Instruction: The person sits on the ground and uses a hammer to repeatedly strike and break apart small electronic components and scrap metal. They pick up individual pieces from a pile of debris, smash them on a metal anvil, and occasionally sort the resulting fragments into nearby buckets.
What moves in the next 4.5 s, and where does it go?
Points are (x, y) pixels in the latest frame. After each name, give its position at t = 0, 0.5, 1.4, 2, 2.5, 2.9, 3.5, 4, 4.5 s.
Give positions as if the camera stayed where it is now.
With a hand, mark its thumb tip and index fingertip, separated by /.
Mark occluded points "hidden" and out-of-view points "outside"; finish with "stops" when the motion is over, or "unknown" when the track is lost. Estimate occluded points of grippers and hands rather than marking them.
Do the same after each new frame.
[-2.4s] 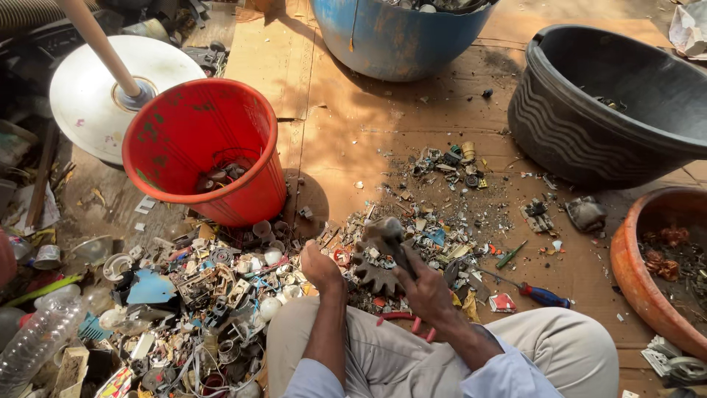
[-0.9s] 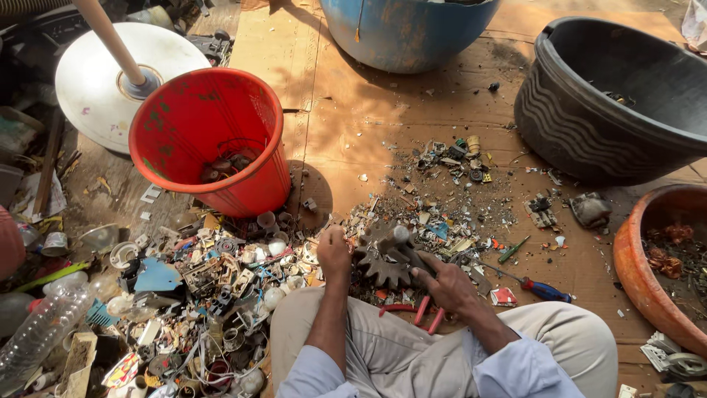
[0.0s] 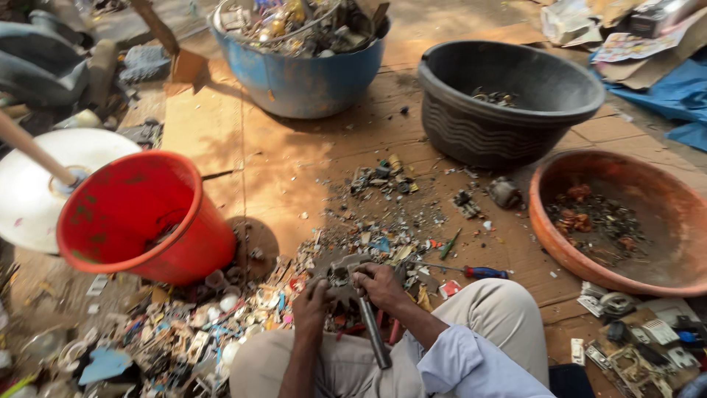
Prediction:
small metal scrap fragment: (340, 275) (489, 77) hidden hidden hidden hidden hidden hidden hidden
small round toothed component: hidden hidden hidden hidden (378, 199) (395, 229) (384, 289) (386, 276) (376, 284)
left hand: (322, 284)/(326, 281) (301, 276)/(303, 274) (298, 278)/(301, 278) (298, 278)/(301, 278) (299, 274)/(302, 274) (305, 272)/(310, 272) (346, 290)/(350, 289) (302, 282)/(304, 278) (310, 284)/(310, 278)
right hand: (354, 277)/(351, 275) (397, 211)/(400, 209) (347, 212)/(342, 195) (388, 224)/(382, 215) (376, 203)/(376, 199) (391, 229)/(391, 229) (373, 293)/(373, 281) (389, 277)/(384, 273) (381, 295)/(379, 290)

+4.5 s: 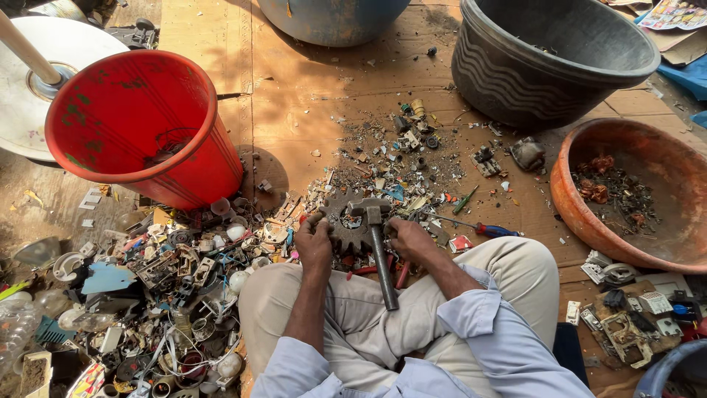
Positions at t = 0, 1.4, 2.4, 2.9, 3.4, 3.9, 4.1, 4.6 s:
small round toothed component: (390, 229) (364, 228) (360, 225) (368, 228) (418, 181) hidden hidden hidden
small grey electrical component: hidden hidden hidden hidden hidden (413, 166) (413, 155) (357, 223)
left hand: (325, 220)/(324, 214) (354, 224)/(360, 221) (349, 222)/(355, 220) (354, 223)/(358, 221) (329, 210)/(336, 212) (329, 210)/(334, 210) (330, 208)/(336, 209) (350, 221)/(352, 214)
right hand: (394, 240)/(392, 235) (379, 234)/(374, 226) (380, 234)/(373, 221) (378, 227)/(374, 224) (420, 179)/(415, 175) (424, 167)/(411, 156) (413, 161)/(410, 156) (362, 223)/(351, 226)

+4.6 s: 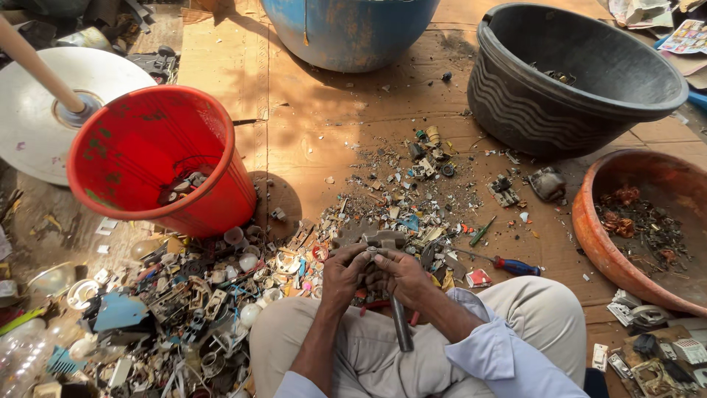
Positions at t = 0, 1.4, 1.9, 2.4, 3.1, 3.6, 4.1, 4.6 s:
hammer: (394, 283) (383, 261) (371, 266) (376, 257) (382, 252) (379, 256) (392, 271) (396, 274)
small grey electrical component: (372, 255) (346, 255) (341, 259) (342, 257) (349, 256) (345, 257) (344, 259) (363, 257)
left hand: (366, 254)/(367, 245) (342, 258)/(328, 228) (346, 254)/(326, 232) (345, 261)/(327, 235) (346, 265)/(340, 252) (345, 265)/(336, 255) (351, 253)/(342, 241) (356, 264)/(362, 247)
right hand: (378, 255)/(367, 257) (378, 273)/(384, 254) (377, 279)/(381, 261) (376, 269)/(379, 254) (379, 265)/(385, 250) (376, 276)/(380, 256) (380, 271)/(390, 276) (371, 258)/(368, 246)

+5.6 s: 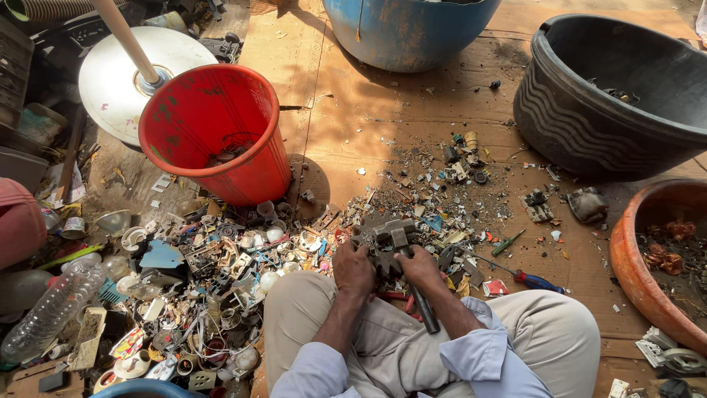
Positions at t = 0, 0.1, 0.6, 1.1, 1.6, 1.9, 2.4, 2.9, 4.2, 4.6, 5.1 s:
hammer: (410, 263) (410, 262) (392, 256) (405, 244) (406, 252) stops
small grey electrical component: (359, 243) (359, 241) (359, 248) (358, 241) (397, 242) (419, 236) (627, 45) hidden hidden hidden hidden
square white switch mechanism: hidden hidden hidden hidden hidden hidden (470, 148) (451, 160) (400, 273) (391, 266) (384, 260)
left hand: (365, 256)/(367, 250) (367, 254)/(364, 244) (370, 255)/(364, 247) (356, 241)/(348, 232) (393, 248)/(393, 233) (396, 241)/(390, 216) (368, 217)/(359, 209) (364, 216)/(357, 209) (397, 271)/(402, 270) (380, 268)/(390, 259) (370, 267)/(371, 251)
right hand: (396, 254)/(401, 258) (396, 253)/(399, 260) (395, 268)/(398, 246) (400, 256)/(408, 243) (399, 246)/(401, 231) (413, 241)/(412, 235) (508, 148)/(509, 147) (446, 168)/(449, 149) (396, 285)/(399, 259) (387, 281)/(393, 251) (402, 250)/(380, 265)

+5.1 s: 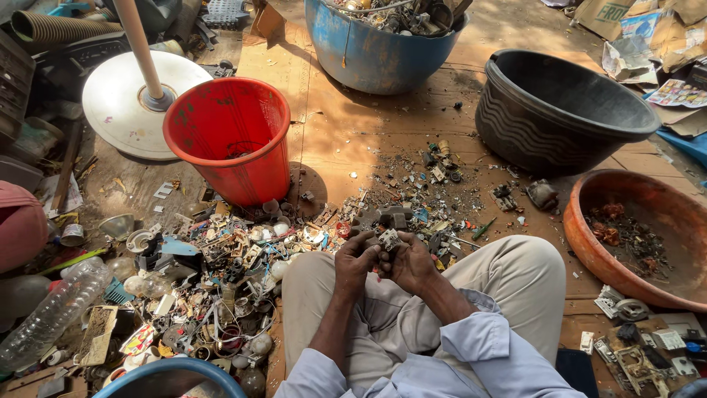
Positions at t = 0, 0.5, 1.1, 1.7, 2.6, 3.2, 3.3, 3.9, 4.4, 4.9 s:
square white switch mechanism: (388, 239) (395, 247) (393, 254) (389, 252) (380, 252) (383, 249) (383, 248) (440, 240) (672, 313) (661, 325)
left hand: (375, 247)/(374, 234) (399, 260)/(391, 235) (396, 266)/(391, 241) (376, 248)/(390, 236) (368, 240)/(389, 241) (365, 239)/(382, 238) (364, 240)/(384, 241) (361, 239)/(368, 235) (351, 215)/(352, 217) (338, 197)/(338, 203)
right hand: (401, 231)/(384, 245) (403, 240)/(391, 250) (402, 250)/(391, 257) (388, 265)/(396, 244) (381, 266)/(389, 243) (386, 263)/(389, 241) (385, 261)/(390, 239) (423, 248)/(435, 229) (655, 325)/(683, 319) (655, 332)/(668, 327)

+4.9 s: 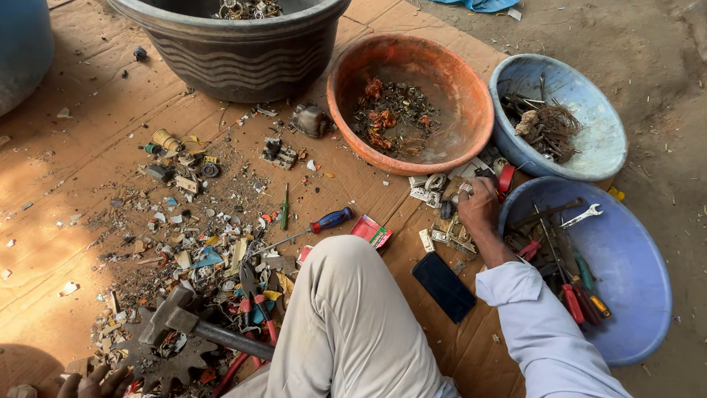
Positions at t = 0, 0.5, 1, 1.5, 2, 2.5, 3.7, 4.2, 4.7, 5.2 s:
hammer: (210, 332) (210, 332) (210, 332) (210, 332) (210, 332) (231, 309) (200, 333) (202, 334) (203, 336) (203, 344)
beige rectangular switch piece: (187, 185) (187, 185) (187, 185) (141, 238) (157, 373) (147, 361) (144, 363) (138, 361) (138, 363) (146, 364)
left hand: (68, 357)/(82, 354) (78, 359)/(104, 356) (95, 370)/(93, 376) (117, 353)/(118, 346) (150, 369)/(143, 352) (142, 372)/(136, 369) (143, 366)/(147, 367) (144, 367)/(147, 373) (142, 366)/(120, 347) (147, 366)/(134, 345)
right hand: (462, 191)/(467, 180) (395, 171)/(392, 165) (202, 187)/(203, 181) (156, 238)/(160, 233) (174, 372)/(161, 376) (227, 329)/(238, 308) (172, 349)/(195, 341) (175, 349)/(202, 346) (174, 350)/(201, 349) (172, 364)/(202, 346)

